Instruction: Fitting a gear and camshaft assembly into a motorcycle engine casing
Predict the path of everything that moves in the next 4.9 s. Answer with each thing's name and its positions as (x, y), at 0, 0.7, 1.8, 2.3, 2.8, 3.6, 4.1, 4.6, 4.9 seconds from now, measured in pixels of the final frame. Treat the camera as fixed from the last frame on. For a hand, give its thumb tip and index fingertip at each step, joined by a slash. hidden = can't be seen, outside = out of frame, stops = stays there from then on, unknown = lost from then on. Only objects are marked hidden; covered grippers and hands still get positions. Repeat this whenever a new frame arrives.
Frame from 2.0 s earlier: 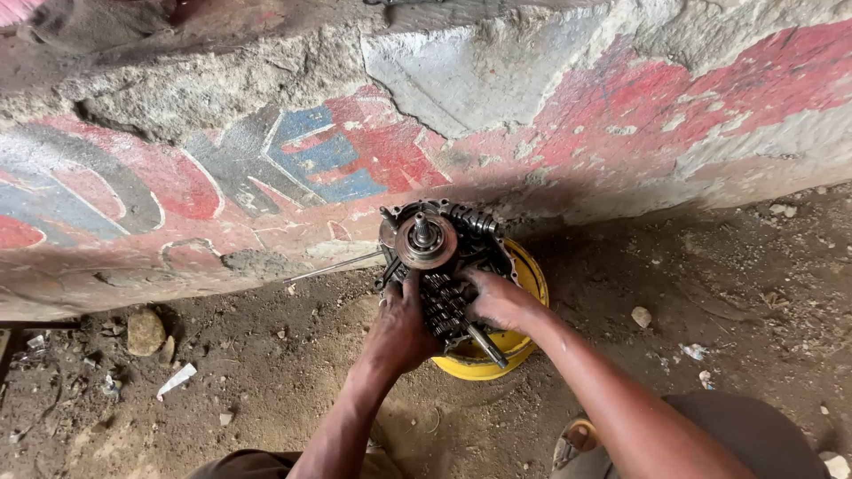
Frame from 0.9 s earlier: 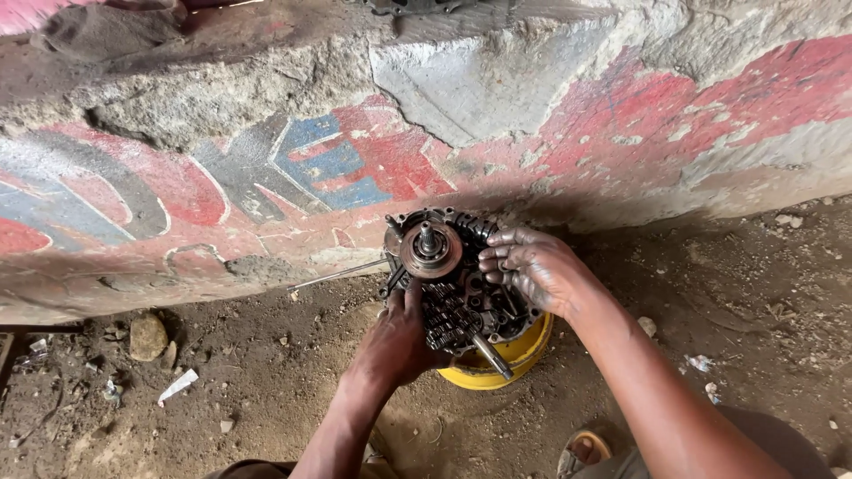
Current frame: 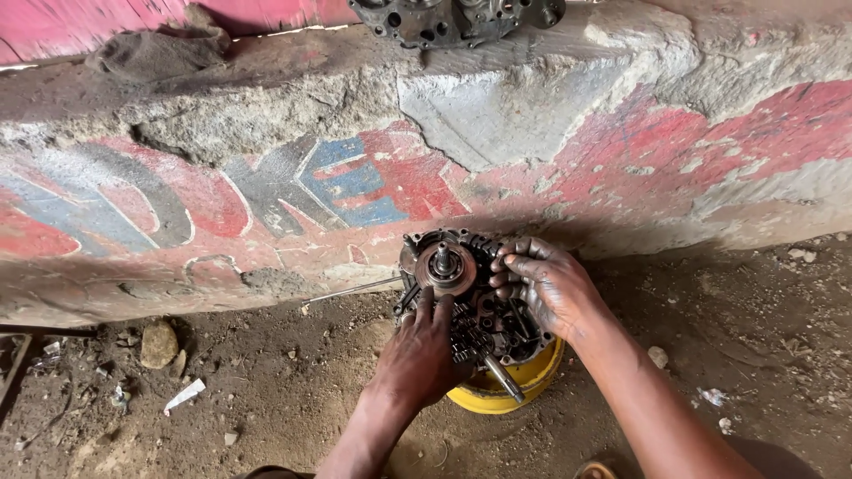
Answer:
dark steel gear shift forks: hidden (493, 293) hidden hidden hidden (502, 299) (504, 269) (483, 315) (489, 317)
left hand: (472, 371)/(447, 293) (497, 313)/(492, 287) (469, 313)/(470, 288) (472, 308)/(468, 288) (471, 310)/(466, 293) (469, 310)/(463, 290) (469, 305)/(466, 295) (473, 285)/(491, 307) (472, 272)/(502, 299)
right hand: (507, 263)/(502, 252) (513, 300)/(498, 281) (527, 280)/(521, 268) (502, 317)/(487, 300) (502, 317)/(497, 323) (504, 313)/(483, 280) (506, 275)/(504, 245) (478, 301)/(473, 300) (499, 268)/(499, 270)

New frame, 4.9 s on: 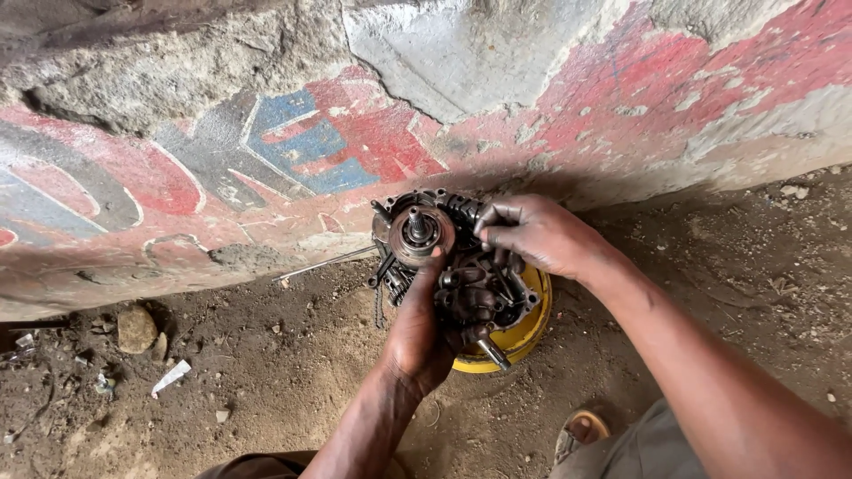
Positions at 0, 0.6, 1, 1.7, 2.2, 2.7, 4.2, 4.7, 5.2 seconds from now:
dark steel gear shift forks: (467, 291) (441, 295) (443, 301) (438, 303) (431, 301) (457, 301) (455, 319) (461, 322) (441, 304)
short steel shift fork rod: hidden hidden hidden hidden (508, 242) (487, 255) (474, 281) (461, 304) (416, 312)
left hand: (446, 243)/(482, 270) (422, 240)/(455, 264) (417, 252)/(455, 265) (408, 251)/(460, 270) (399, 248)/(441, 260) (423, 253)/(452, 266) (435, 248)/(476, 265) (447, 251)/(486, 266) (427, 267)/(449, 262)
right hand: (479, 233)/(479, 235) (481, 292)/(485, 302) (470, 283)/(475, 285) (469, 274)/(472, 284) (507, 267)/(508, 239) (475, 293)/(465, 258) (459, 264)/(451, 263) (444, 294)/(438, 266) (464, 261)/(460, 259)

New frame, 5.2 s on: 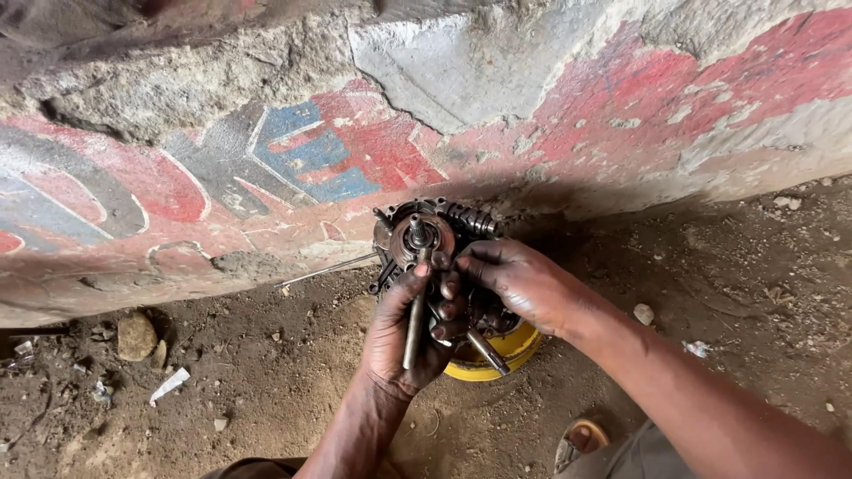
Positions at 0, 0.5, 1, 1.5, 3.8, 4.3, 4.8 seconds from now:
dark steel gear shift forks: (441, 306) (436, 307) (435, 308) (432, 303) (466, 282) (468, 281) (480, 281)
short steel shift fork rod: (417, 314) (408, 315) (407, 314) (406, 301) (487, 306) (491, 307) (505, 306)
left hand: (427, 270)/(449, 266) (419, 270)/(439, 259) (417, 266)/(436, 252) (410, 267)/(422, 256) (509, 282)/(490, 271) (511, 280)/(494, 265) (527, 278)/(506, 271)
right hand: (463, 265)/(459, 263) (454, 272)/(451, 277) (449, 284)/(447, 279) (471, 260)/(467, 259) outside/(549, 5) unknown

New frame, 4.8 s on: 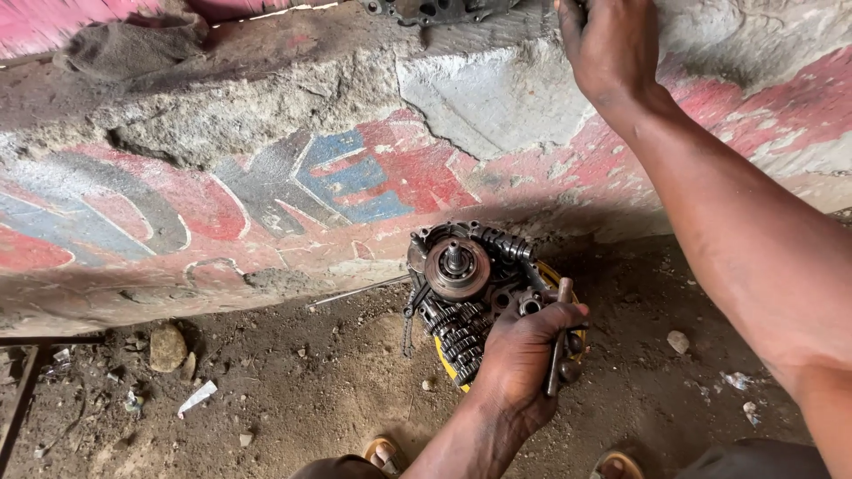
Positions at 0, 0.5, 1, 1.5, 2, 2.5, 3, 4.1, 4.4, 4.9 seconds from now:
dark steel gear shift forks: (532, 310) (515, 287) (498, 286) (484, 288) (487, 281) (495, 296) (495, 292) (468, 289) stops
short steel shift fork rod: (559, 337) (541, 310) (497, 282) (475, 280) (479, 281) (489, 291) (484, 286) (458, 277) stops
left hand: (584, 309)/(559, 300) (573, 282)/(554, 282) (496, 237)/(506, 245) (488, 251)/(486, 254) (488, 263)/(494, 263) (498, 270)/(499, 267) (494, 268)/(493, 266) (471, 257)/(466, 256) stops
right hand: (568, 3)/(576, 12) (569, 190)/(578, 191) (598, 286)/(594, 289) (574, 294)/(570, 294) outside outside outside (500, 309)/(499, 310) (486, 314)/(480, 315) (492, 295)/(494, 297)

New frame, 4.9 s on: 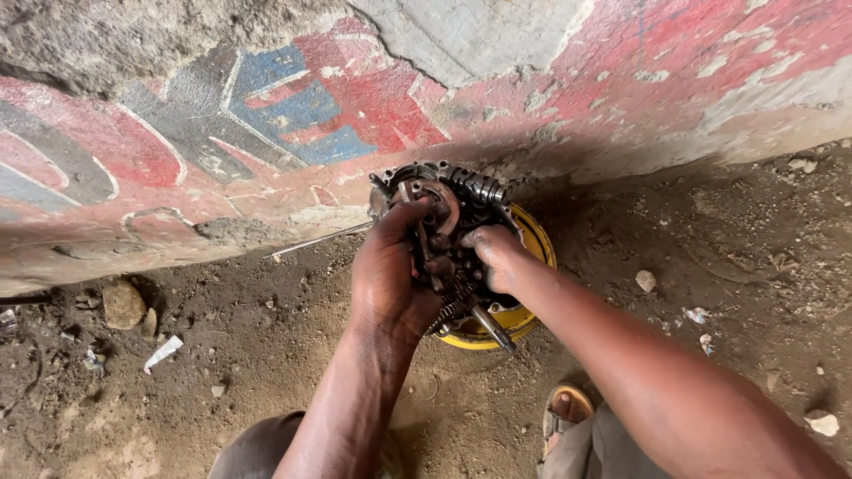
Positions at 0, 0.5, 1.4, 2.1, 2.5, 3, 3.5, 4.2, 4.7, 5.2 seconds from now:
dark steel gear shift forks: (429, 246) (424, 243) (363, 233) (376, 233) (378, 235) (382, 233) (384, 234) (391, 234) stops
short steel shift fork rod: (418, 230) (412, 228) (355, 217) (368, 217) (372, 219) (376, 219) (378, 219) (384, 220) stops
left hand: (430, 207)/(426, 206) (424, 206)/(420, 206) (358, 184)/(360, 185) (372, 189)/(371, 185) (378, 190)/(375, 187) (380, 188)/(378, 186) (386, 189)/(380, 188) (388, 193)/(382, 190) stops
right hand: (461, 244)/(464, 244) (474, 255)/(472, 257) (479, 248)/(478, 261) (484, 260)/(491, 265) (489, 268)/(495, 266) (477, 250)/(480, 238) (480, 251)/(486, 239) (495, 260)/(503, 240) (475, 254)/(483, 258) (468, 252)/(473, 250)

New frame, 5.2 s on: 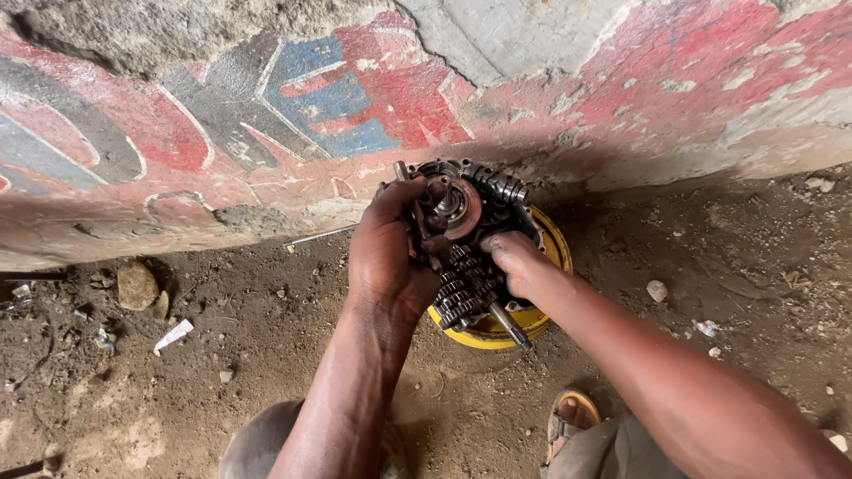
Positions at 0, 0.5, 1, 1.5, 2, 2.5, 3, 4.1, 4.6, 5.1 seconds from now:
dark steel gear shift forks: (422, 228) (422, 227) (424, 228) (426, 229) (427, 230) (426, 233) (425, 230) (444, 233) stops
short steel shift fork rod: (417, 212) (418, 211) (420, 212) (422, 212) (424, 215) (422, 218) (419, 215) (439, 221) (442, 222) (445, 224)
left hand: (425, 185)/(417, 183) (426, 185)/(417, 184) (428, 184)/(420, 185) (430, 185)/(425, 185) (432, 189)/(425, 189) (430, 191)/(424, 189) (426, 189)/(421, 187) (456, 197)/(445, 195) (455, 198)/(448, 196) (457, 200)/(452, 197)
right hand: (483, 252)/(487, 251) (476, 248)/(484, 244) (472, 253)/(478, 250) (476, 250)/(483, 248) (477, 247)/(485, 241) (488, 259)/(493, 259) (499, 232)/(499, 227) (529, 196)/(534, 188) (534, 174)/(534, 165) (551, 151)/(552, 147)

